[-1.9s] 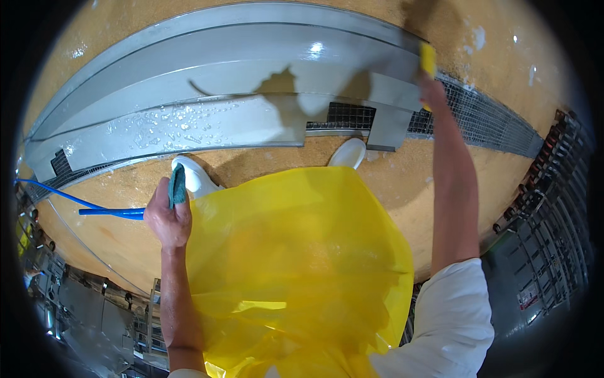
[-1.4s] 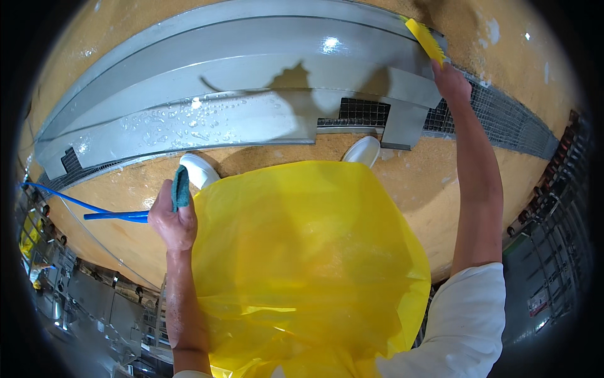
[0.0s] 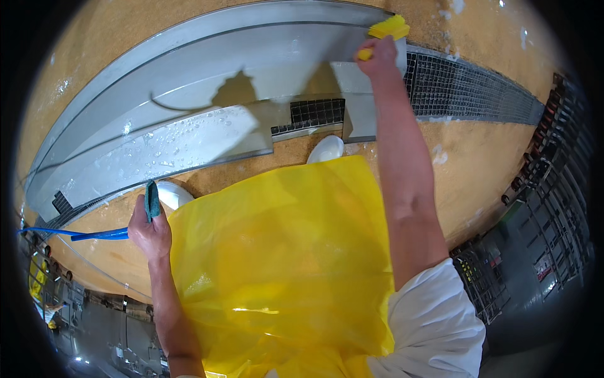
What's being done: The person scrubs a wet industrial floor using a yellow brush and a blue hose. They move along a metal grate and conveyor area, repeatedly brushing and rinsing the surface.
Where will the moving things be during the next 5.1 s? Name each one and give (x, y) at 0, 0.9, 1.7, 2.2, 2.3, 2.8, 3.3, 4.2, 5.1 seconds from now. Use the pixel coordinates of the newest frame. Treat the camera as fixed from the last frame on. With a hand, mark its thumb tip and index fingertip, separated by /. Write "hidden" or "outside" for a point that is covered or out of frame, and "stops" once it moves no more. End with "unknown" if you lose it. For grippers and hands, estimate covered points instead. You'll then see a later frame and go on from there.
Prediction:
yellow hand brush: (385, 31) (443, 102) (368, 140) (344, 144) (348, 147) (387, 137) (227, 126) (141, 377) outside
blue hose: (94, 235) (94, 255) (98, 256) (106, 268) (113, 272) (114, 261) (107, 265) (119, 359) (116, 367)
green scouring pad: (152, 200) (147, 216) (148, 220) (151, 233) (158, 239) (173, 229) (157, 239) hidden hidden
left hand: (152, 199)/(152, 211) (147, 213)/(148, 220) (147, 219)/(148, 222) (153, 236)/(152, 242) (158, 239)/(157, 244) (172, 230)/(167, 222) (160, 241)/(155, 240) outside outside
right hand: (370, 33)/(356, 38) (417, 111)/(405, 117) (363, 141)/(350, 149) (349, 149)/(341, 157) (361, 150)/(354, 159) (374, 150)/(369, 163) (218, 147)/(222, 150) (175, 374)/(173, 362) outside/(152, 377)

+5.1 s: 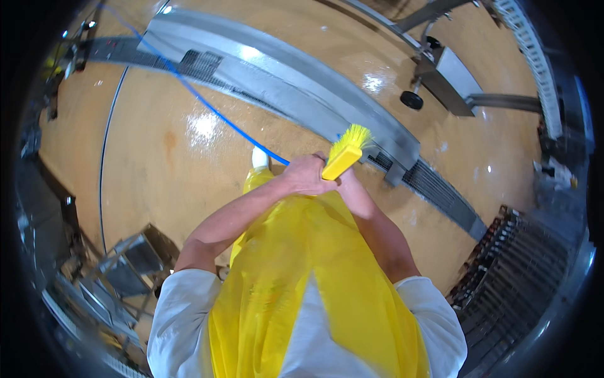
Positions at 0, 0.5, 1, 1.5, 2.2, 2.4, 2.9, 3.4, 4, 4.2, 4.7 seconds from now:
yellow hand brush: (343, 158) (318, 186) (305, 148) (321, 145) (243, 162) (242, 169) (246, 172) (262, 170) (259, 177) (264, 182) (237, 203)
blue hose: (236, 128) (205, 154) (195, 137) (242, 124) (278, 145) (278, 140) (273, 139) (250, 127) (237, 123) (242, 124) (223, 141)
green scouring pad: hidden hidden hidden (299, 149) (221, 172) (220, 175) (220, 172) (238, 169) (237, 188) (239, 190) (218, 214)
left hand: (335, 185)/(322, 170) (288, 218)/(277, 215) (298, 189)/(287, 192) (307, 169)/(287, 164) (235, 182)/(225, 181) (234, 182)/(224, 183) (229, 175)/(218, 189) (247, 170)/(243, 189) (242, 184)/(251, 204) (244, 186)/(254, 207) (223, 215)/(233, 227)
right hand: (336, 146)/(325, 149) (351, 159)/(344, 163) (348, 161)/(341, 166) (368, 174)/(366, 178) (402, 203)/(402, 199) (392, 195)/(393, 192) (384, 186)/(388, 183) (356, 163)/(355, 158) (343, 150)/(342, 146) (336, 140)/(335, 134) (300, 133)/(299, 129)

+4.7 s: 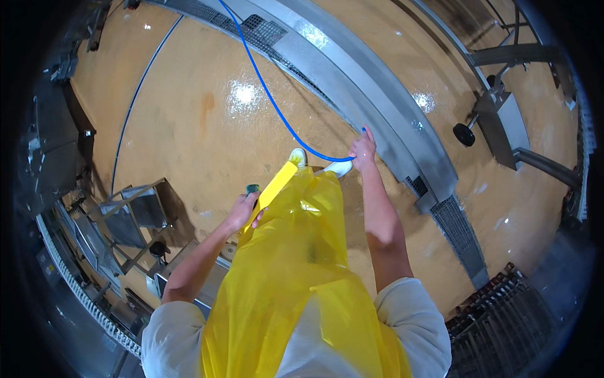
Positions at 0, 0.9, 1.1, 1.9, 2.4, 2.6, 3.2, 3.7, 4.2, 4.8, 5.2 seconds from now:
yellow hand brush: (277, 184) (265, 181) (285, 143) (324, 89) (296, 46) (304, 40) (295, 22) (302, 33) (297, 30) (290, 56) (284, 50)
blue hose: (278, 111) (254, 105) (256, 112) (247, 106) (229, 104) (240, 96) (240, 120) (230, 115) stops
green scouring pad: (252, 189) (247, 193) (264, 159) (317, 102) (288, 82) (288, 70) (298, 101) (281, 94) (281, 94) (277, 89) (277, 90)
left hand: (258, 192)/(264, 209) (251, 192)/(261, 209) (264, 159)/(279, 169) (320, 118)/(319, 123) (288, 85)/(288, 93) (288, 73)/(291, 82) (297, 106)/(298, 112) (282, 95)/(283, 103) (282, 94)/(283, 102) (279, 90)/(279, 97) (278, 91)/(278, 99)
right hand: (365, 132)/(363, 127) (333, 100)/(335, 94) (334, 118)/(336, 111) (317, 101)/(314, 106) (300, 60)/(308, 65) (307, 48)/(315, 52) (298, 23)/(306, 23) (310, 33)/(319, 31) (308, 28)/(314, 26) (303, 65)/(306, 63) (294, 56)/(300, 55)

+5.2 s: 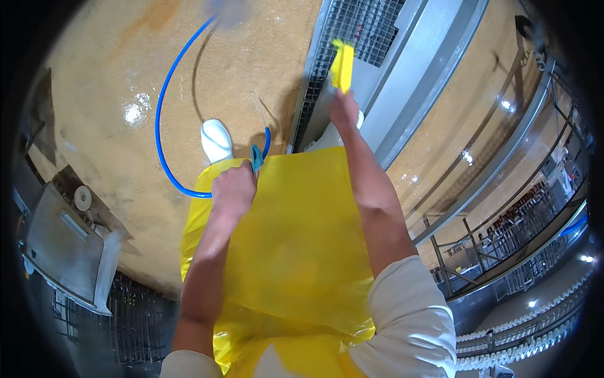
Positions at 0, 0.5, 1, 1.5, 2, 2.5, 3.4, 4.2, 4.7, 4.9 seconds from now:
yellow hand brush: (343, 69) (374, 83) (324, 98) stops
blue hose: (158, 123) (159, 120) (166, 112) (164, 112) (162, 105) (151, 107) (147, 105) (147, 95) (156, 93) (149, 87)
green scouring pad: (257, 158) (264, 157) (266, 151) (274, 163) (283, 142) (358, 79) (362, 62) (362, 79) (382, 55) (373, 74)
left hand: (256, 172)/(244, 175) (264, 171)/(251, 174) (266, 164)/(255, 167) (273, 172)/(257, 169) (266, 169)/(252, 168) (251, 172)/(237, 173) (245, 167)/(231, 170) (248, 158)/(235, 162) (251, 160)/(238, 162) (247, 152)/(235, 154)
right hand: (337, 94)/(343, 100) (361, 100)/(368, 106) (294, 140)/(297, 128) (280, 152)/(281, 151) (295, 137)/(299, 135) (334, 78)/(350, 72) (331, 66)/(352, 59) (341, 76)/(363, 73) (359, 58)/(382, 54) (355, 67)/(377, 63)

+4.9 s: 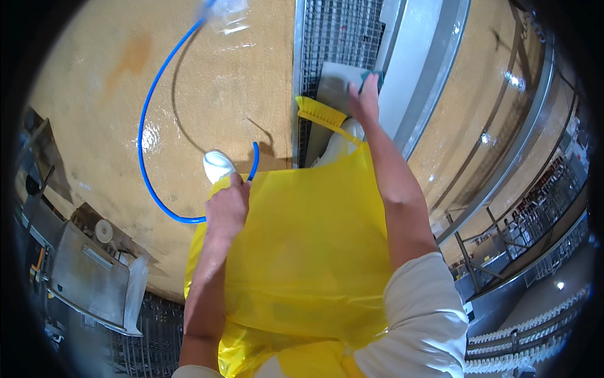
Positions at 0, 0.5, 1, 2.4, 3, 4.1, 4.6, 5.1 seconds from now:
yellow hand brush: (324, 115) (324, 115) (324, 115) (324, 115) (321, 112) (506, 47) outside outside
blue hose: (141, 132) (152, 126) (206, 98) (242, 107) (158, 153) outside (158, 20) (154, 50)
green scouring pad: (374, 79) (371, 66) (263, 158) (366, 235) (218, 181) (419, 29) (310, 52) (251, 89)
left hand: (247, 184)/(236, 186) (256, 184)/(261, 172) (284, 154)/(283, 173) (376, 241)/(369, 224) (240, 177)/(225, 167) (389, 26)/(381, 9) (324, 58)/(294, 56) (263, 81)/(244, 99)
right hand: (353, 74)/(376, 67) (374, 68)/(378, 61) (306, 145)/(305, 132) (472, 146)/(459, 120) (328, 136)/(341, 117) (506, 75)/(497, 89) outside outside

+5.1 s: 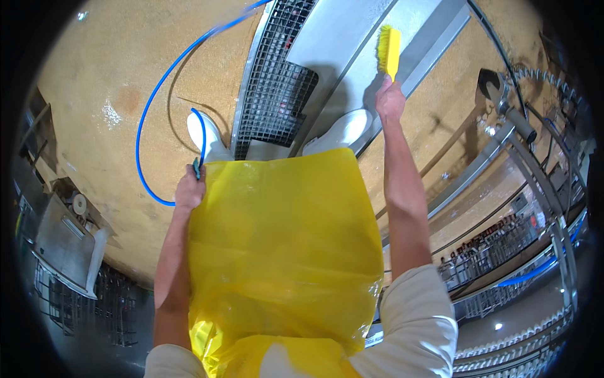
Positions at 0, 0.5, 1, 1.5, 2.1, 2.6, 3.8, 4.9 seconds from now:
yellow hand brush: (389, 54) (365, 74) (417, 55) (368, 76) (363, 91) (395, 65) (262, 273) (179, 339)
blue hose: (139, 132) (142, 115) (136, 129) (137, 123) (137, 125) (139, 120) (101, 169) (121, 370)
green scouring pad: (196, 169) (209, 158) (210, 162) (212, 163) (213, 158) (216, 151) hidden hidden
left hand: (202, 168)/(193, 173) (214, 161)/(202, 165) (214, 161)/(204, 166) (217, 163)/(205, 165) (221, 157)/(209, 161) (222, 154)/(213, 141) (229, 305)/(219, 285) outside/(161, 369)
right hand: (391, 71)/(394, 78) (380, 88)/(387, 93) (400, 86)/(406, 96) (384, 98)/(389, 109) (382, 107)/(391, 114) (386, 94)/(392, 103) (356, 225)/(349, 200) (285, 305)/(285, 300)

